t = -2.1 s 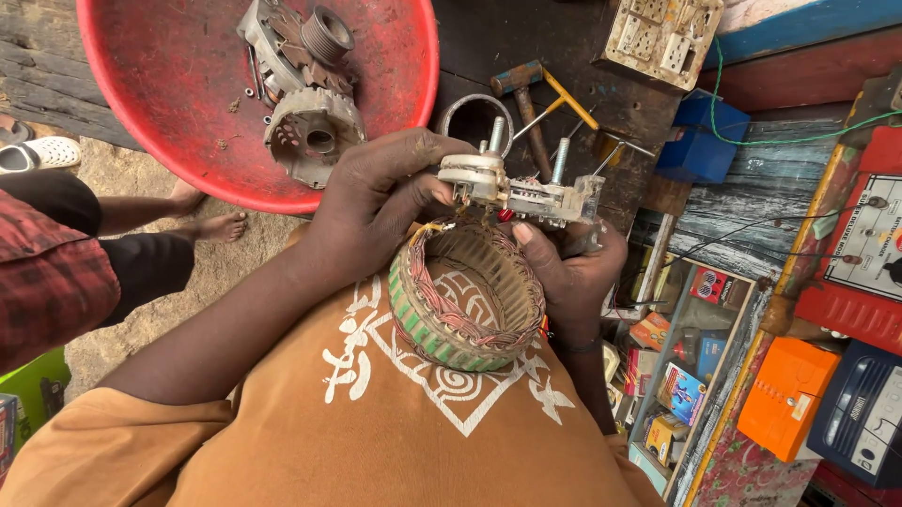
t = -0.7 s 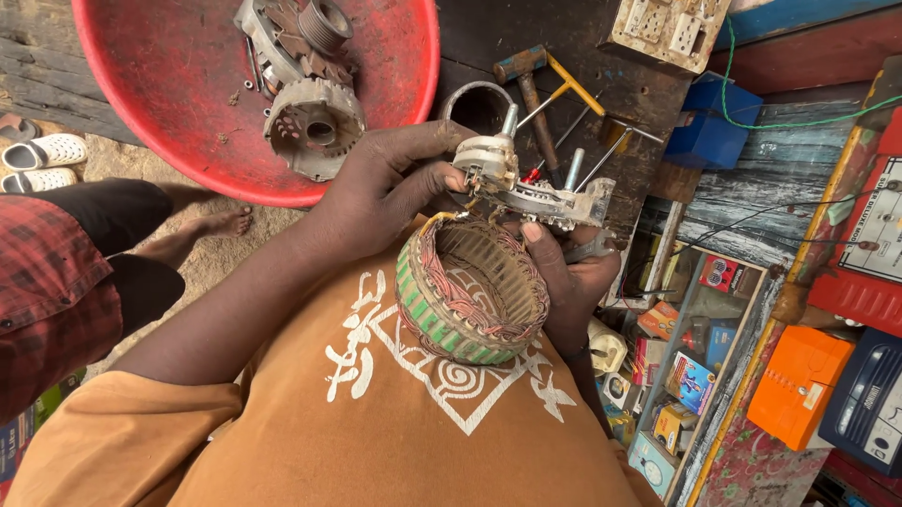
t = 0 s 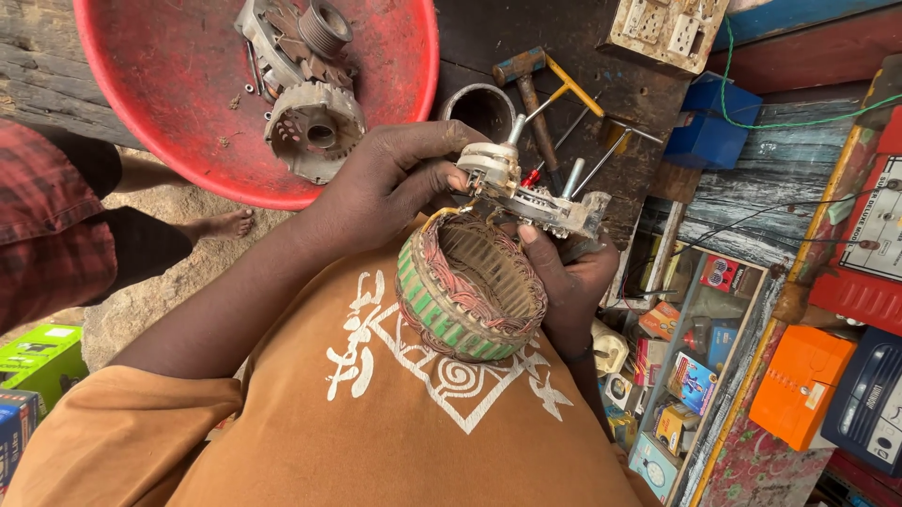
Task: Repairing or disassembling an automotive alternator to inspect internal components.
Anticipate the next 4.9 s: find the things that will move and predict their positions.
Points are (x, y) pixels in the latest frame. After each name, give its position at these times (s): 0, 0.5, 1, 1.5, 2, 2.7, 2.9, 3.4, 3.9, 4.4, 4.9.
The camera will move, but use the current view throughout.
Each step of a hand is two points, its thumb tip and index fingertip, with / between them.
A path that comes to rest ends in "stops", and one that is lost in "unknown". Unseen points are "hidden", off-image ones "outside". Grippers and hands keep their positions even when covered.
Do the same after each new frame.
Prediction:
left hand: (466, 177)/(491, 153) (466, 174)/(491, 151) (481, 166)/(495, 141) (477, 187)/(474, 191) (469, 174)/(463, 173) (486, 161)/(503, 116) (487, 162)/(506, 116) (444, 149)/(462, 73) (453, 208)/(452, 182) (446, 206)/(430, 187) (448, 199)/(436, 176)
right hand: (531, 230)/(540, 212) (516, 221)/(609, 153) (517, 232)/(555, 200) (521, 227)/(554, 198) (518, 225)/(549, 196) (524, 233)/(558, 200) (523, 233)/(558, 201) (521, 220)/(553, 189) (515, 222)/(545, 187) (511, 224)/(539, 189) (517, 225)/(548, 196)

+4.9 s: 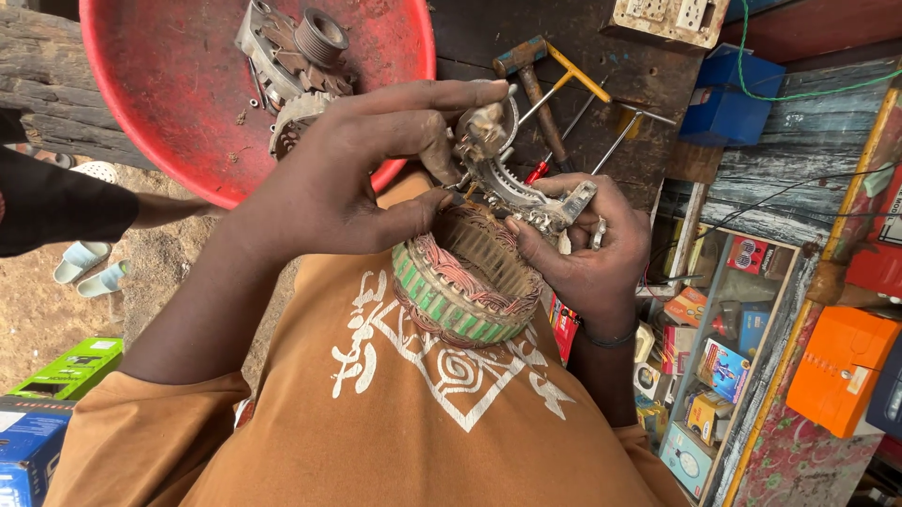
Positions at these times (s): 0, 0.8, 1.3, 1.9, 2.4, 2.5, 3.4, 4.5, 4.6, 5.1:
left hand: (435, 201)/(419, 180) (425, 205)/(404, 180) (433, 172)/(450, 100) (459, 169)/(464, 142) (441, 191)/(463, 129) (437, 188)/(463, 130) (407, 188)/(420, 159) (409, 191)/(426, 139) (407, 193)/(427, 141) (410, 191)/(423, 146)
right hand: (515, 220)/(544, 188) (514, 216)/(541, 180) (518, 216)/(545, 183) (518, 229)/(539, 193) (519, 230)/(541, 190) (518, 232)/(536, 189) (528, 241)/(520, 196) (514, 239)/(512, 207) stops

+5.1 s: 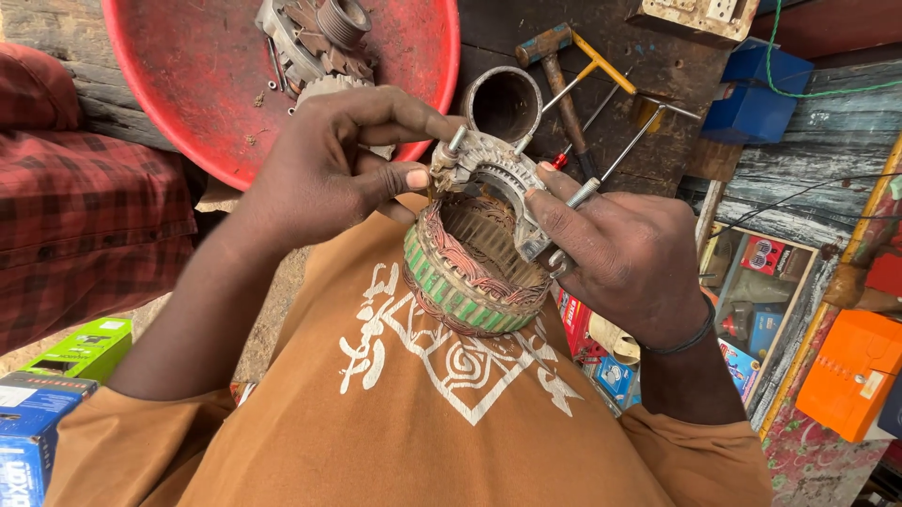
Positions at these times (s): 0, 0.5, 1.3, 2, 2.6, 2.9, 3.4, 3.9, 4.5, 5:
alternator stator with attached rectifier: (483, 239) (476, 236) (472, 242) (473, 237) (470, 233) (469, 231) (474, 233) (464, 225) stops
left hand: (431, 177)/(445, 131) (407, 186)/(408, 193) (402, 193)/(376, 194) (412, 193)/(392, 192) (397, 173)/(417, 156) (399, 177)/(422, 170) (410, 180)/(387, 179) (404, 181)/(389, 150) (414, 182)/(390, 160) (414, 177)/(393, 158)
right hand: (538, 229)/(538, 199) (541, 239)/(531, 206) (530, 230)/(522, 199) (522, 222)/(523, 196) (526, 214)/(517, 190) (525, 213)/(518, 191) (536, 216)/(524, 187) (532, 215)/(517, 180) (526, 216)/(518, 187) (526, 209)/(516, 183)

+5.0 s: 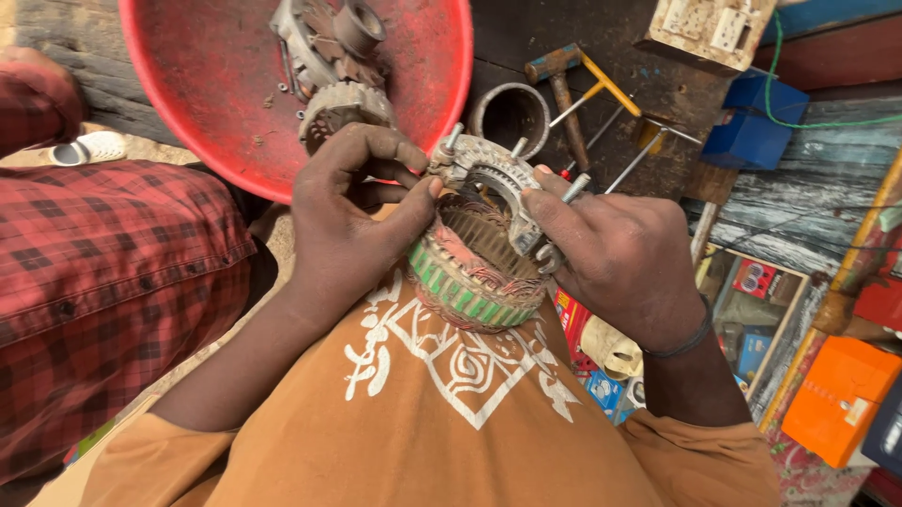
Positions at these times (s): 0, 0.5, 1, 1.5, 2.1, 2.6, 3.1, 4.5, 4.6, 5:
alternator stator with attached rectifier: (483, 237) (485, 238) (477, 241) (507, 242) (527, 212) (523, 204) (518, 200) (540, 194) (544, 189) (553, 189)
left hand: (435, 185)/(417, 165) (430, 185)/(411, 169) (425, 174)/(414, 133) (484, 146)/(518, 144) (518, 120)/(536, 168) (498, 127)/(532, 168) (485, 128)/(528, 166) (494, 149)/(491, 163) (498, 148)/(496, 159) (502, 150)/(524, 171)
right hand: (541, 223)/(534, 197) (536, 225)/(530, 201) (539, 234)/(529, 202) (547, 236)/(553, 194) (521, 224)/(536, 190) (521, 226)/(536, 187) (520, 223)/(530, 186) (523, 215)/(532, 160) (534, 199)/(552, 143) (546, 176)/(579, 133)

